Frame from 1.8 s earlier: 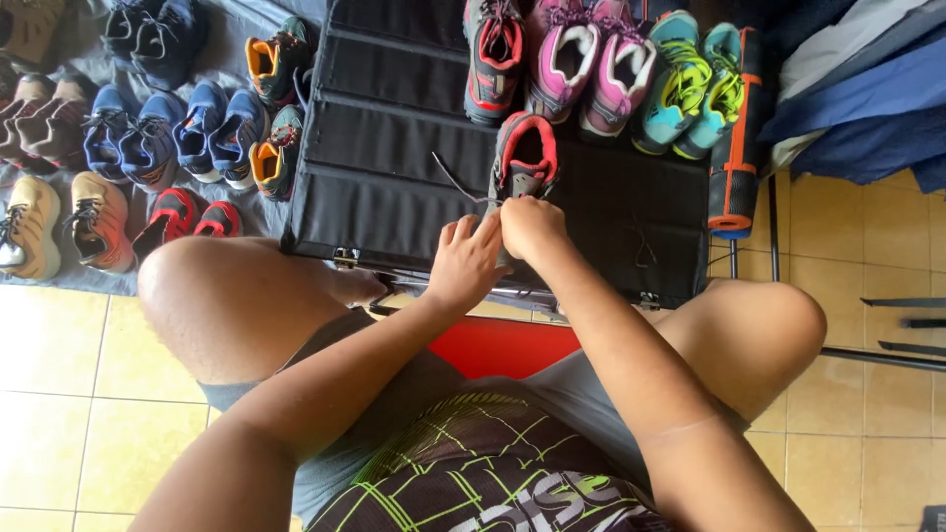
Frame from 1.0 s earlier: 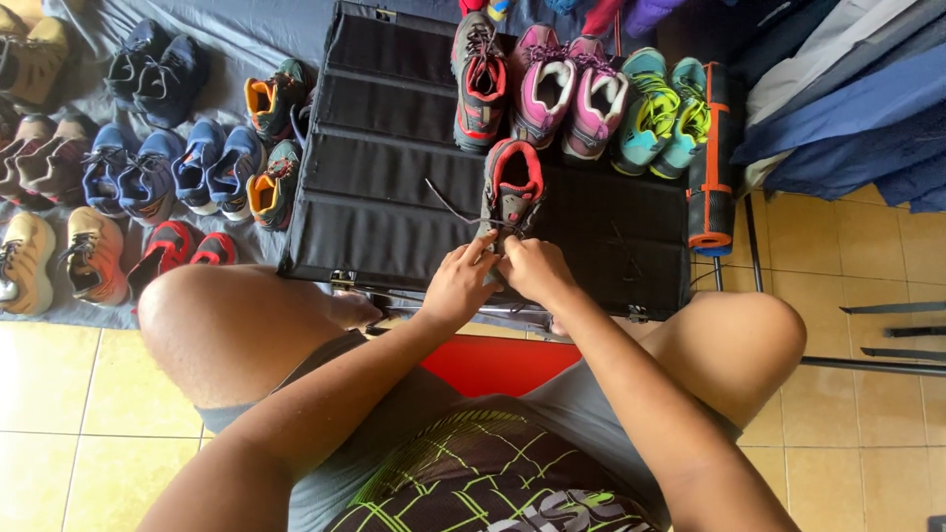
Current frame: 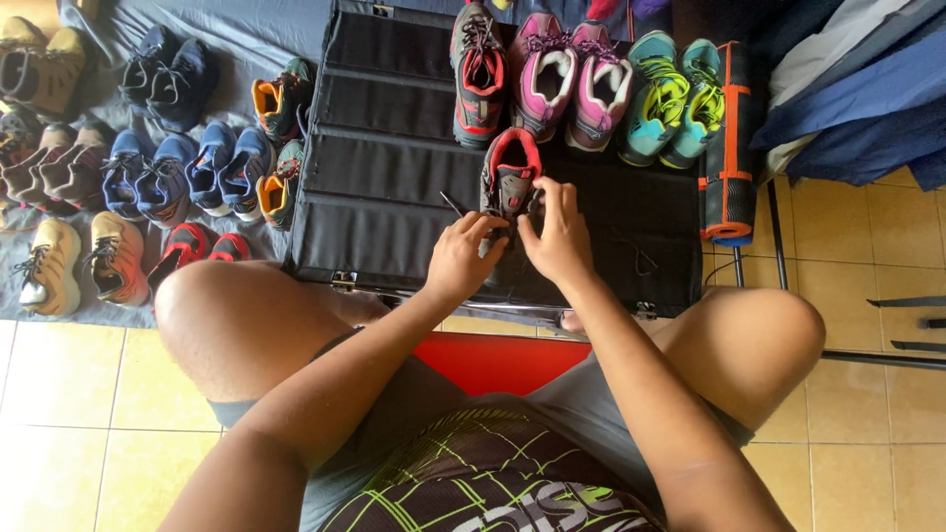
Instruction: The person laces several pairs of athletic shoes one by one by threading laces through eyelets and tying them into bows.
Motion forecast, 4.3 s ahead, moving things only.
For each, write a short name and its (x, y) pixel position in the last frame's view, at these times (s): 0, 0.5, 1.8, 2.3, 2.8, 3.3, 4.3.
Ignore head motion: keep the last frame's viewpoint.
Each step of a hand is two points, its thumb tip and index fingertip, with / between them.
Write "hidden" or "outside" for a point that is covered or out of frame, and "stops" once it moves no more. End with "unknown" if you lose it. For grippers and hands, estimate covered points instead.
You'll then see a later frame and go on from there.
dark speckled shoelace: (520, 216) (519, 227) (498, 242) (474, 253) (476, 233) (477, 247) (482, 258)
left hand: (503, 244)/(503, 228) (514, 221)/(517, 227) (470, 228)/(479, 244) (456, 242)/(466, 258) (481, 235)/(478, 255) (483, 238)/(473, 230) (476, 247)/(474, 245)
right hand: (523, 220)/(535, 184) (539, 214)/(537, 214) (514, 247)/(518, 251) (476, 236)/(466, 236) (475, 250)/(468, 246) (526, 275)/(523, 267) (506, 260)/(505, 254)

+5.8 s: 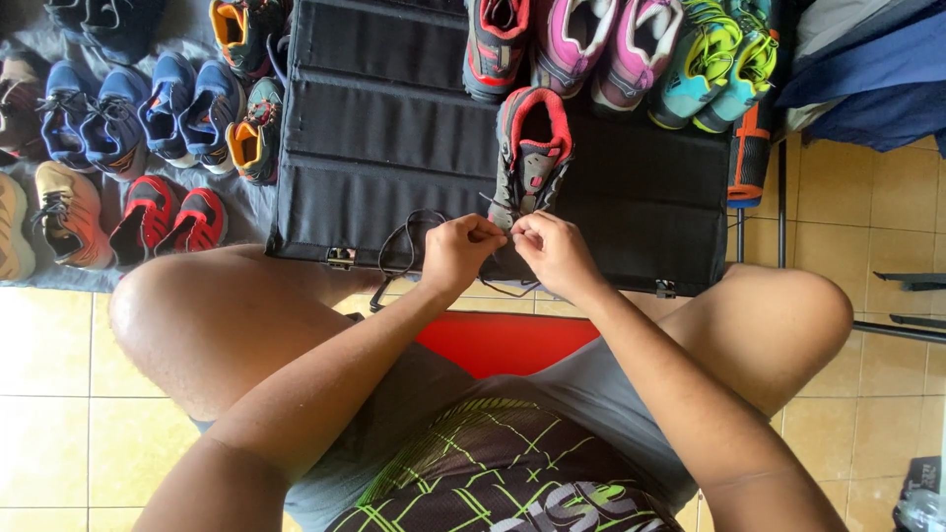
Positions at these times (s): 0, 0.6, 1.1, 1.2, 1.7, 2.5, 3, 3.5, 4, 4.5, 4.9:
gray hiking shoe with red lining: (529, 164) (529, 164) (526, 174) (526, 173) (528, 177) (528, 182) (528, 186) (533, 179) (535, 174) (541, 178) (541, 178)
dark speckled shoelace: (500, 236) (501, 234) (503, 239) (505, 237) (514, 236) (506, 229) (507, 232) (511, 222) (539, 208) (513, 201) (515, 197)
left hand: (501, 239)/(501, 232) (503, 245)/(496, 236) (504, 249)/(501, 229) (505, 249)/(503, 229) (509, 249)/(508, 235) (502, 246)/(501, 237) (502, 244)/(501, 240) (522, 266)/(503, 199) (526, 266)/(506, 204) (512, 196)/(505, 187) (518, 194)/(514, 184)
right hand: (515, 238)/(512, 235) (515, 237)/(509, 232) (518, 241)/(510, 231) (517, 239)/(513, 231) (524, 240)/(521, 231) (519, 239)/(523, 243) (516, 236)/(526, 244) (525, 228)/(516, 223) (564, 194)/(560, 191) (519, 206)/(519, 194) (544, 199)/(540, 202)

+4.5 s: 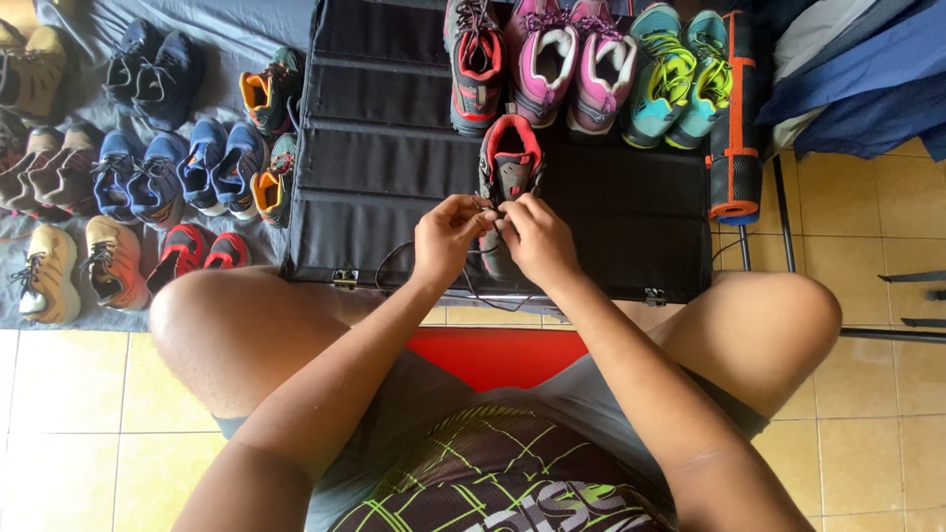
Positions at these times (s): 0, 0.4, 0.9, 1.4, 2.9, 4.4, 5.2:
gray hiking shoe with red lining: (507, 180) (507, 180) (507, 180) (507, 180) (501, 194) (501, 201) (500, 202)
dark speckled shoelace: (495, 219) (496, 214) (492, 219) (502, 217) (499, 233) (510, 246) (501, 253)
left hand: (492, 212)/(486, 206) (497, 210)/(493, 202) (499, 215)/(495, 204) (506, 228)/(499, 197) (510, 278)/(504, 241) (508, 281)/(506, 247) (506, 280)/(507, 249)
right hand: (502, 223)/(501, 212) (523, 214)/(521, 219) (496, 221)/(496, 225) (513, 220)/(509, 207) (498, 225)/(496, 225) (519, 229)/(513, 224) (507, 262)/(523, 264)

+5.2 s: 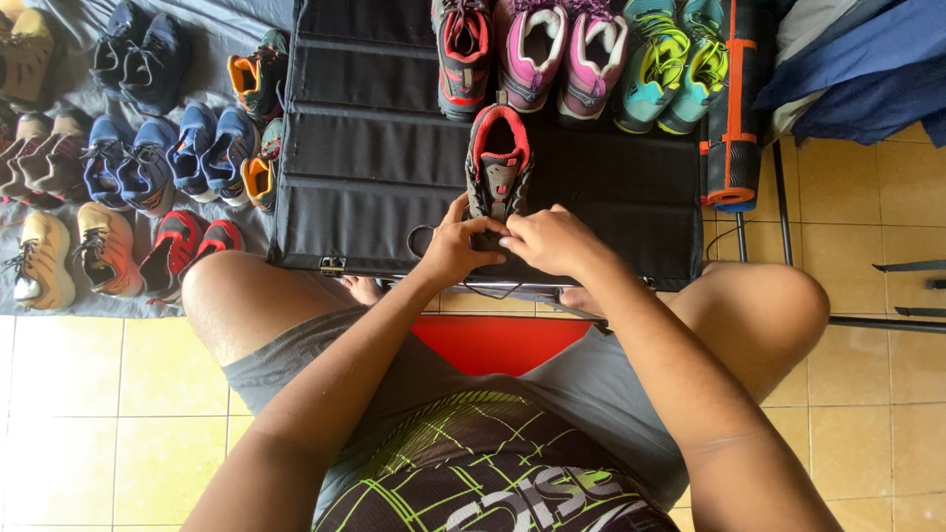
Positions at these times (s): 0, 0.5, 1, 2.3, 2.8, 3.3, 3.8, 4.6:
dark speckled shoelace: (500, 233) (493, 235) (500, 228) (502, 234) (496, 224) (546, 210) (506, 233) (497, 226)
left hand: (504, 262)/(506, 231) (506, 266)/(502, 228) (503, 271)/(500, 228) (506, 266)/(507, 235) (505, 269)/(507, 237) (511, 268)/(509, 233) (508, 266)/(509, 230) (501, 282)/(503, 224)
right hand: (506, 243)/(522, 245) (495, 235)/(507, 236) (507, 215)/(514, 219) (504, 241)/(525, 241) (476, 197)/(502, 222) (586, 173)/(598, 156) (509, 240)/(512, 227) (490, 227)/(517, 236)

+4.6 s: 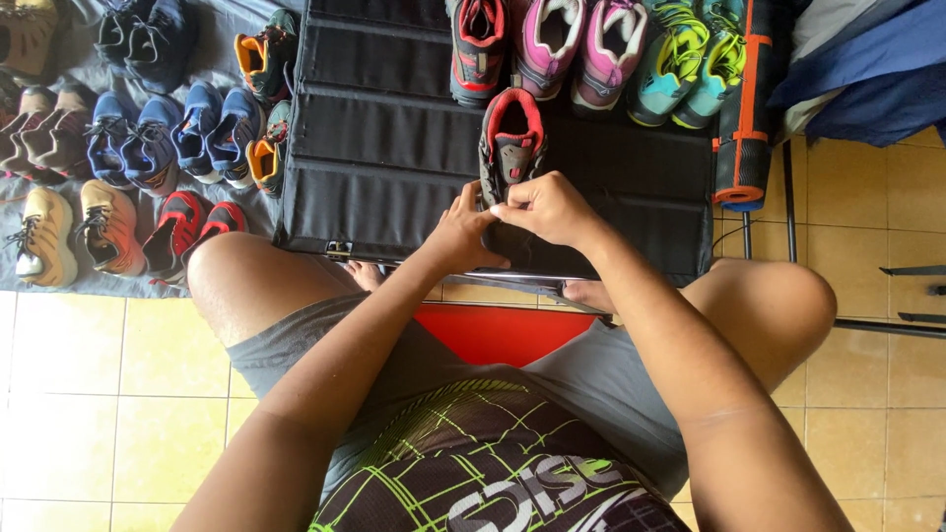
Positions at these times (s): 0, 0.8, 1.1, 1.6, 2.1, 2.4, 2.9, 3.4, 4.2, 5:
dark speckled shoelace: (503, 211) (511, 199) (516, 193) (516, 194) (518, 194) (517, 207) (513, 212) (553, 190) (560, 186) (535, 186)
left hand: (504, 269)/(508, 211) (505, 271)/(507, 196) (512, 242)/(507, 226) (508, 242)/(505, 242) (500, 240)/(489, 229) (520, 256)/(523, 206) (513, 263)/(512, 212) (520, 263)/(518, 211) (526, 259)/(522, 196) (530, 221)/(478, 179)
right hand: (495, 212)/(523, 221) (510, 162)/(530, 187) (513, 164)/(531, 177) (518, 170)/(533, 178) (520, 163)/(535, 178) (506, 179)/(524, 196) (497, 179)/(529, 203) (567, 141)/(594, 170) (588, 133)/(601, 162) (537, 129)/(565, 158)

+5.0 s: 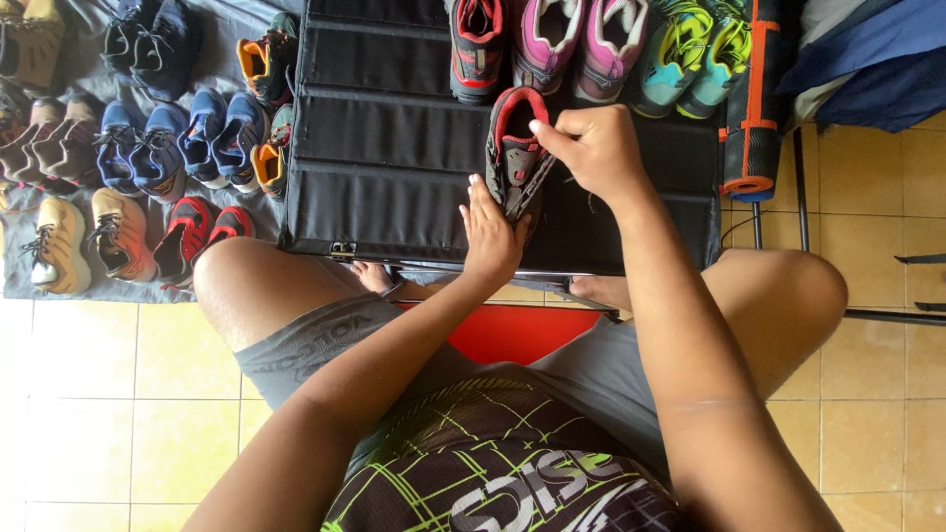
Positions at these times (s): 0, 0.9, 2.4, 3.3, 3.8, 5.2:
dark speckled shoelace: (534, 183) (535, 198) (516, 192) (542, 186) (494, 215) (518, 204)
left hand: (531, 219)/(478, 178) (541, 217)/(534, 203) (477, 188)/(489, 194) (455, 188)/(460, 193) (544, 265)/(561, 243) (514, 212)/(510, 207)
right hand: (534, 126)/(563, 155) (549, 182)/(550, 198) (585, 185)/(589, 201) (827, 126)/(825, 134) (615, 165)/(610, 151) (528, 211)/(531, 208)

